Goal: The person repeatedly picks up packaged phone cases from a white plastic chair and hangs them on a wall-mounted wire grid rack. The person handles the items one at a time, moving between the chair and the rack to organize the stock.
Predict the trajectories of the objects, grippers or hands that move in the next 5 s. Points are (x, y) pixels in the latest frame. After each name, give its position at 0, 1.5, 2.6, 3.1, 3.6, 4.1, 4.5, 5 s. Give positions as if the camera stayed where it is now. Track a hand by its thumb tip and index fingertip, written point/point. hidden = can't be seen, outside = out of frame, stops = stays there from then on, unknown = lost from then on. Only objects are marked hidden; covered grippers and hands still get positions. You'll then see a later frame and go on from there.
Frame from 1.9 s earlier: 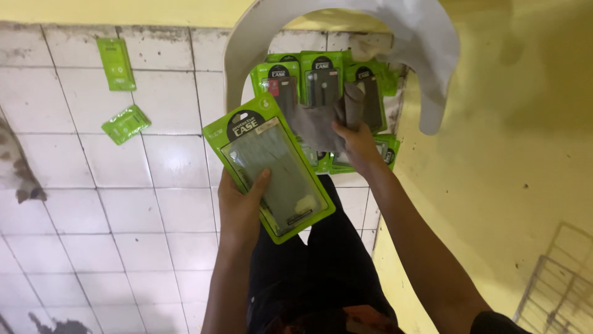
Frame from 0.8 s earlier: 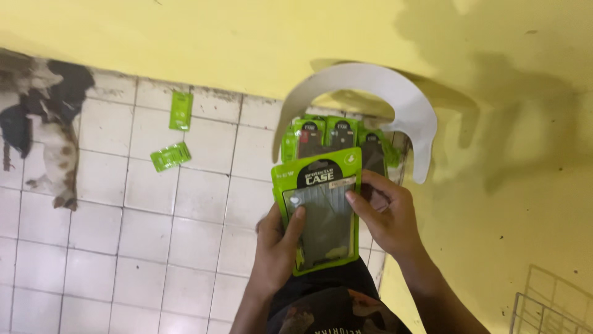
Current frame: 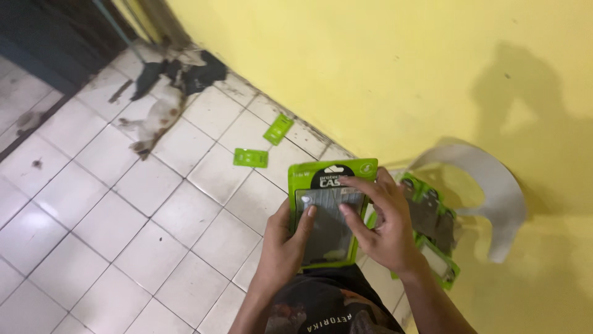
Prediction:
light blue phone case in green package: (328, 215) (138, 0) outside outside outside outside hidden hidden
left hand: (314, 211)/(318, 206) outside outside outside outside outside unknown
right hand: (346, 207)/(352, 178) outside outside outside outside outside unknown

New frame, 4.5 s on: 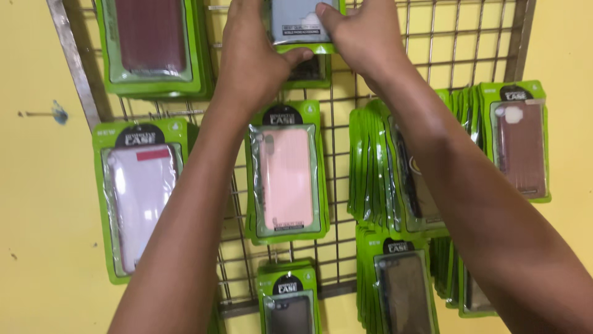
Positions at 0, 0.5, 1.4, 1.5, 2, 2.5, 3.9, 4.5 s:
light blue phone case in green package: (304, 14) outside (259, 85) (259, 85) hidden hidden hidden hidden
left hand: (312, 51)/outside (313, 50)/outside (249, 49)/(233, 49) (243, 77)/(238, 87) outside outside outside outside
right hand: (323, 10)/outside (324, 5)/outside (315, 54)/(330, 47) (342, 83)/(353, 72) outside outside outside outside

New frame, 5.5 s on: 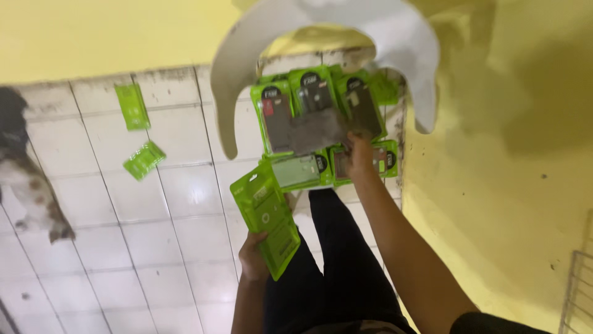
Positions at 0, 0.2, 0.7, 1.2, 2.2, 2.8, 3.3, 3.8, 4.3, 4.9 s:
gray-brown wiping cloth: (318, 130) (354, 141) (367, 299) outside outside outside outside outside (283, 327) (303, 132)
clear phone case in green package: (266, 219) (261, 223) (265, 239) (268, 301) (273, 297) (217, 265) (207, 300) (209, 235) (302, 190) (283, 202)
left hand: (263, 233)/(274, 201) (251, 247)/(271, 212) (243, 281)/(282, 247) outside/(277, 295) outside/(207, 265) outside/(158, 299) outside/(186, 317) (127, 308)/(197, 241) (287, 225)/(279, 175) (271, 202)/(269, 194)
right hand: (350, 134)/(352, 131) (363, 145)/(372, 136) (388, 255)/(400, 235) outside outside outside outside outside (300, 311)/(278, 270) (324, 130)/(322, 122)

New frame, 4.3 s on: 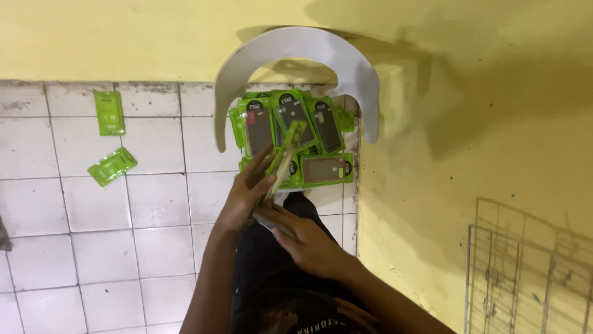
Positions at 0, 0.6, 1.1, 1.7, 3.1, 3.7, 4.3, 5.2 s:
gray-brown wiping cloth: (271, 219) (285, 148) (290, 140) (324, 118) stops
clear phone case in green package: (282, 167) (259, 182) (248, 195) (177, 273) hidden hidden hidden hidden
left hand: (274, 176)/(269, 148) (253, 182)/(250, 178) (242, 196)/(242, 190) (154, 285)/(158, 265) unknown
right hand: (277, 234)/(261, 213) (298, 137)/(297, 133) (305, 153)/(314, 139) (202, 241)/(199, 235) unknown

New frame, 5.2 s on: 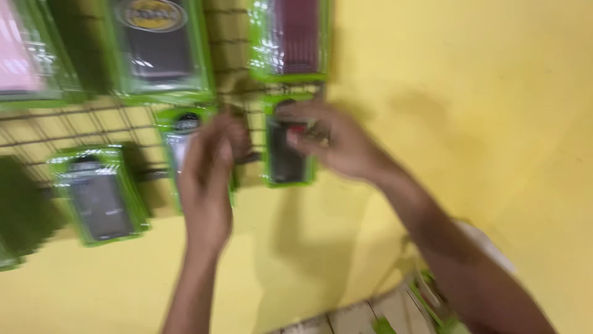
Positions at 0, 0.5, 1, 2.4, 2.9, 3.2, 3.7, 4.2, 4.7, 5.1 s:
gray-brown wiping cloth: (456, 288) (456, 288) (456, 288) (456, 288) (456, 288) (456, 288) (463, 287) (544, 293) outside outside
red-edged dark phone case in green package: (504, 328) (504, 328) (504, 328) (530, 327) (554, 315) outside outside outside outside outside
left hand: (229, 147)/(225, 118) (441, 306)/(447, 299) (501, 288)/(502, 287) (514, 327)/(504, 301) (546, 312)/(515, 290) outside/(513, 333) outside outside outside outside/(529, 324)
right hand: (287, 139)/(275, 112) outside/(500, 326) outside (555, 331)/(558, 330) (579, 307)/(576, 307) (516, 286)/(512, 290) (481, 287)/(485, 282) (564, 295)/(552, 288) outside/(588, 316) outside

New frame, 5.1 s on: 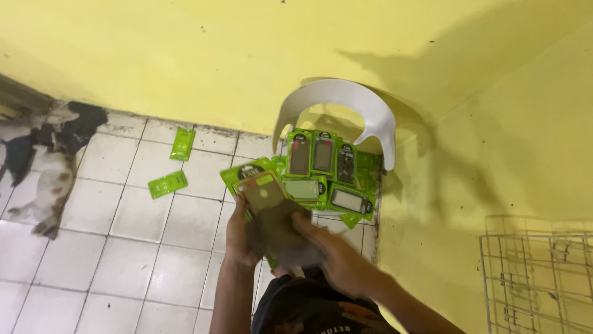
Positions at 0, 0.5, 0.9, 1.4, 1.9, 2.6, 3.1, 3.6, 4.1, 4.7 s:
gray-brown wiping cloth: (283, 234) (300, 183) (254, 230) (292, 199) (292, 133) (306, 184) (316, 161) (311, 158) (311, 150) (259, 161)
red-edged dark phone case in green package: (262, 204) (289, 212) (214, 185) (285, 217) (266, 218) (270, 180) (283, 186) (289, 186) (284, 192) (175, 215)
left hand: (237, 198)/(265, 188) (264, 196)/(296, 182) (180, 188)/(212, 163) (284, 203)/(290, 182) (232, 208)/(266, 181) (258, 173)/(248, 169) (280, 180)/(277, 179) (286, 180)/(284, 181) (277, 190)/(273, 187) (160, 219)/(162, 210)
right hand: (327, 256)/(301, 221) (296, 210)/(308, 155) (270, 272)/(256, 227) (292, 235)/(296, 195) (291, 174)/(289, 156) (305, 195)/(304, 192) (323, 166)/(323, 166) (318, 161)/(321, 162) (322, 170)/(327, 162) (181, 203)/(179, 202)

